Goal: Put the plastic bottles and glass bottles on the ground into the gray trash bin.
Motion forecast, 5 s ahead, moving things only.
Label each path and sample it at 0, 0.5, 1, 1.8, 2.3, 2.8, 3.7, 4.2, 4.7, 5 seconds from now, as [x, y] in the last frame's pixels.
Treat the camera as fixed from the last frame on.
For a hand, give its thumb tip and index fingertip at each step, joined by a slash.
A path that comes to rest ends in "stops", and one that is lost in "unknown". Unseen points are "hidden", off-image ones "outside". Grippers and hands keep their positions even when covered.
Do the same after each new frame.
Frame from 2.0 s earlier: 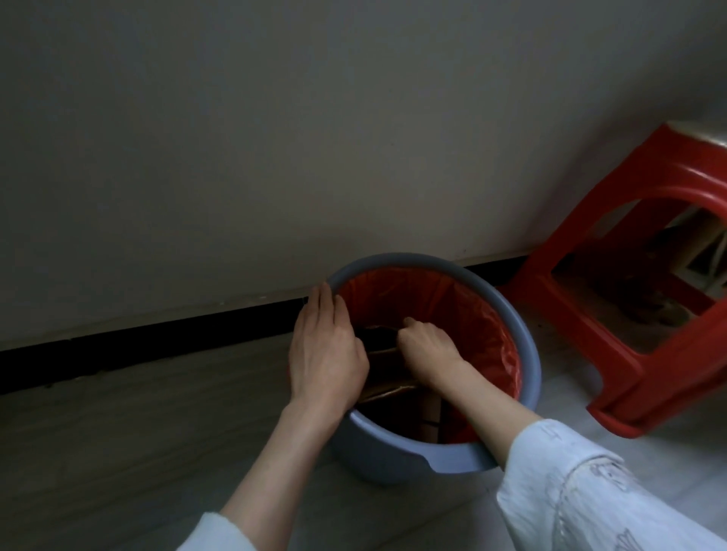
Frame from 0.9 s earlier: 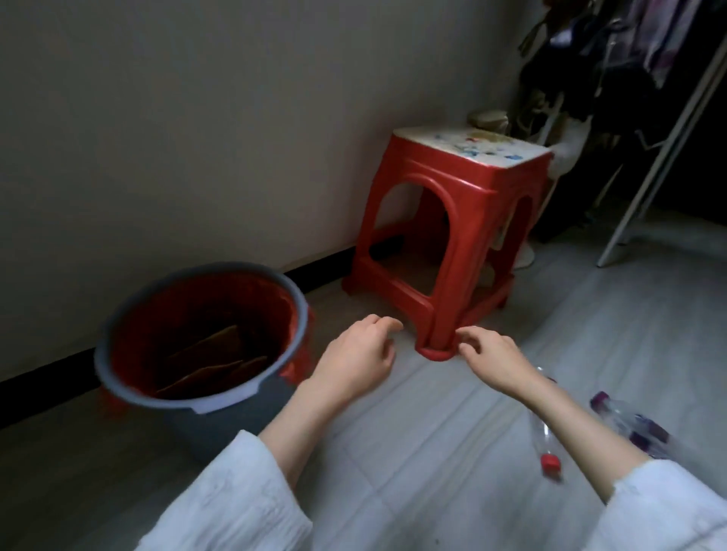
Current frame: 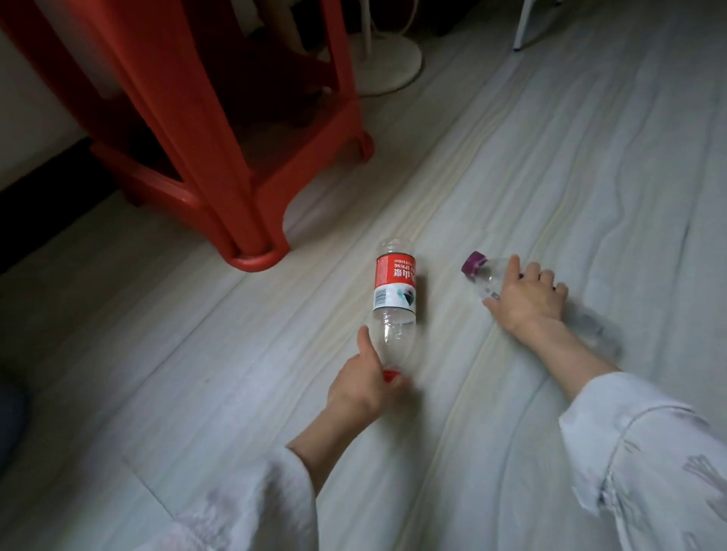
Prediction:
red-capped plastic bottle: [394, 302] [292, 278] outside outside outside outside outside outside outside outside
purple-capped plastic bottle: [543, 306] [419, 353] outside outside outside outside outside outside outside outside
left hand: [402, 372]/[361, 324] [246, 317]/[234, 319] unknown
right hand: [481, 296]/[517, 257] [371, 316]/[412, 296] outside outside outside outside outside outside outside unknown

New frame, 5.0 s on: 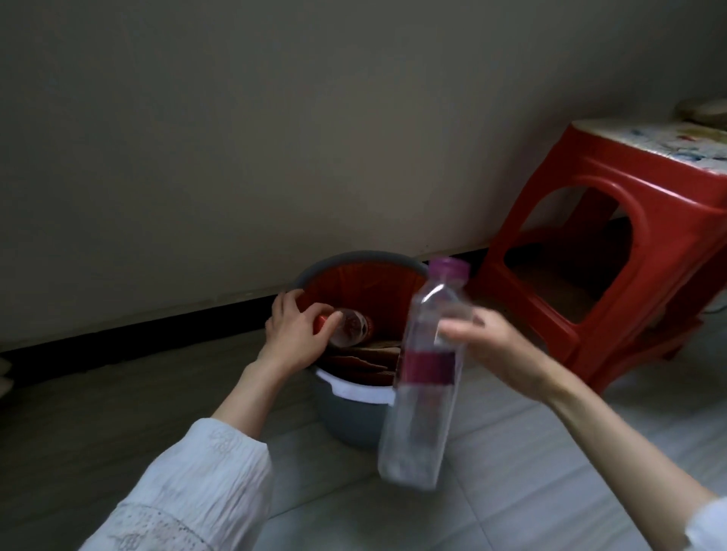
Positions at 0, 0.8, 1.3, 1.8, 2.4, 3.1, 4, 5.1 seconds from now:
red-capped plastic bottle: [349, 327] [346, 345] [357, 328] [358, 339] [361, 344] [367, 332] stops
purple-capped plastic bottle: [427, 373] [401, 333] [402, 330] [392, 343] [389, 350] [419, 334] stops
left hand: [340, 314]/[333, 306] [313, 346]/[319, 337] [349, 329]/[352, 305] [347, 335]/[358, 313] [357, 341]/[360, 324] [362, 336]/[359, 308] unknown
right hand: [435, 341]/[416, 319] [388, 348]/[408, 316] [394, 337]/[406, 306] [398, 347]/[397, 321] [396, 337]/[399, 331] [425, 325]/[428, 314] unknown

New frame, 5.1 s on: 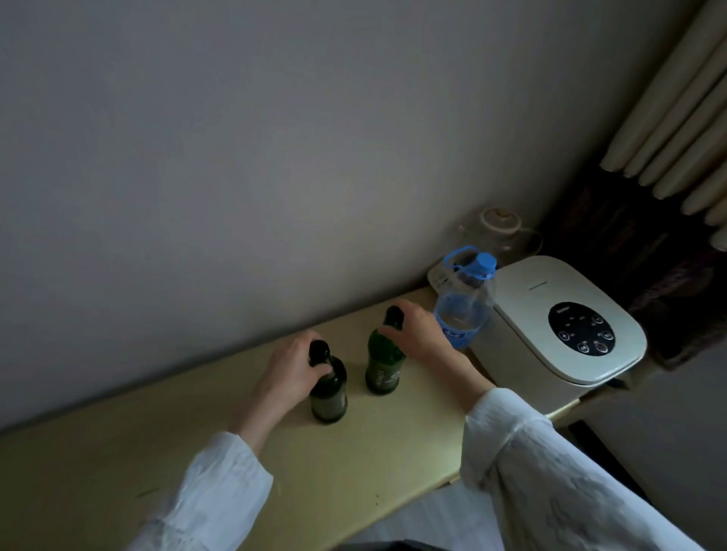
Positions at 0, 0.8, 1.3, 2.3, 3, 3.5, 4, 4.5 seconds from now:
dark green glass bottle: [327, 389] outside outside outside outside outside stops
green glass bottle: [386, 357] outside outside outside outside outside stops
left hand: [331, 362]/[321, 343] outside/[686, 522] outside outside outside outside outside [673, 523]/[672, 507]
right hand: [379, 325]/[391, 306] outside outside outside outside outside outside outside

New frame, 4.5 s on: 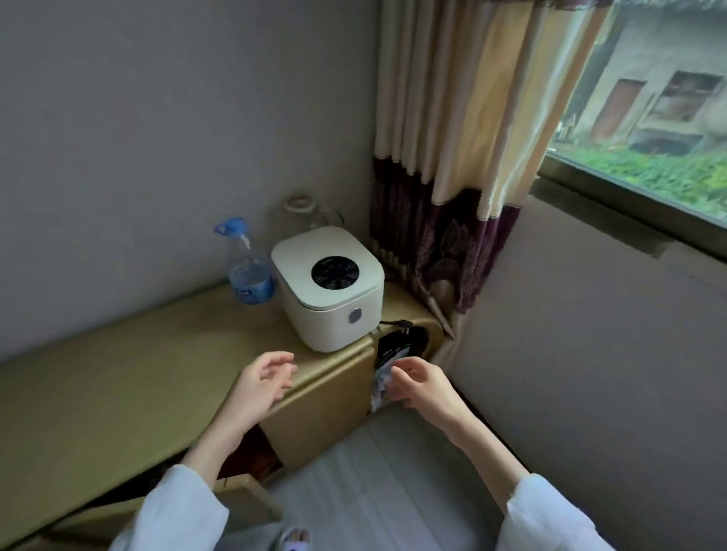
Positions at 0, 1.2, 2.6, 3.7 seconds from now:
large plastic bottle with blue cap and handle: [249, 273] [282, 331] outside outside
left hand: [288, 364]/[296, 357] [211, 291]/[217, 283] outside [514, 545]/outside
right hand: [390, 368]/[385, 366] [263, 265]/[271, 252] outside outside

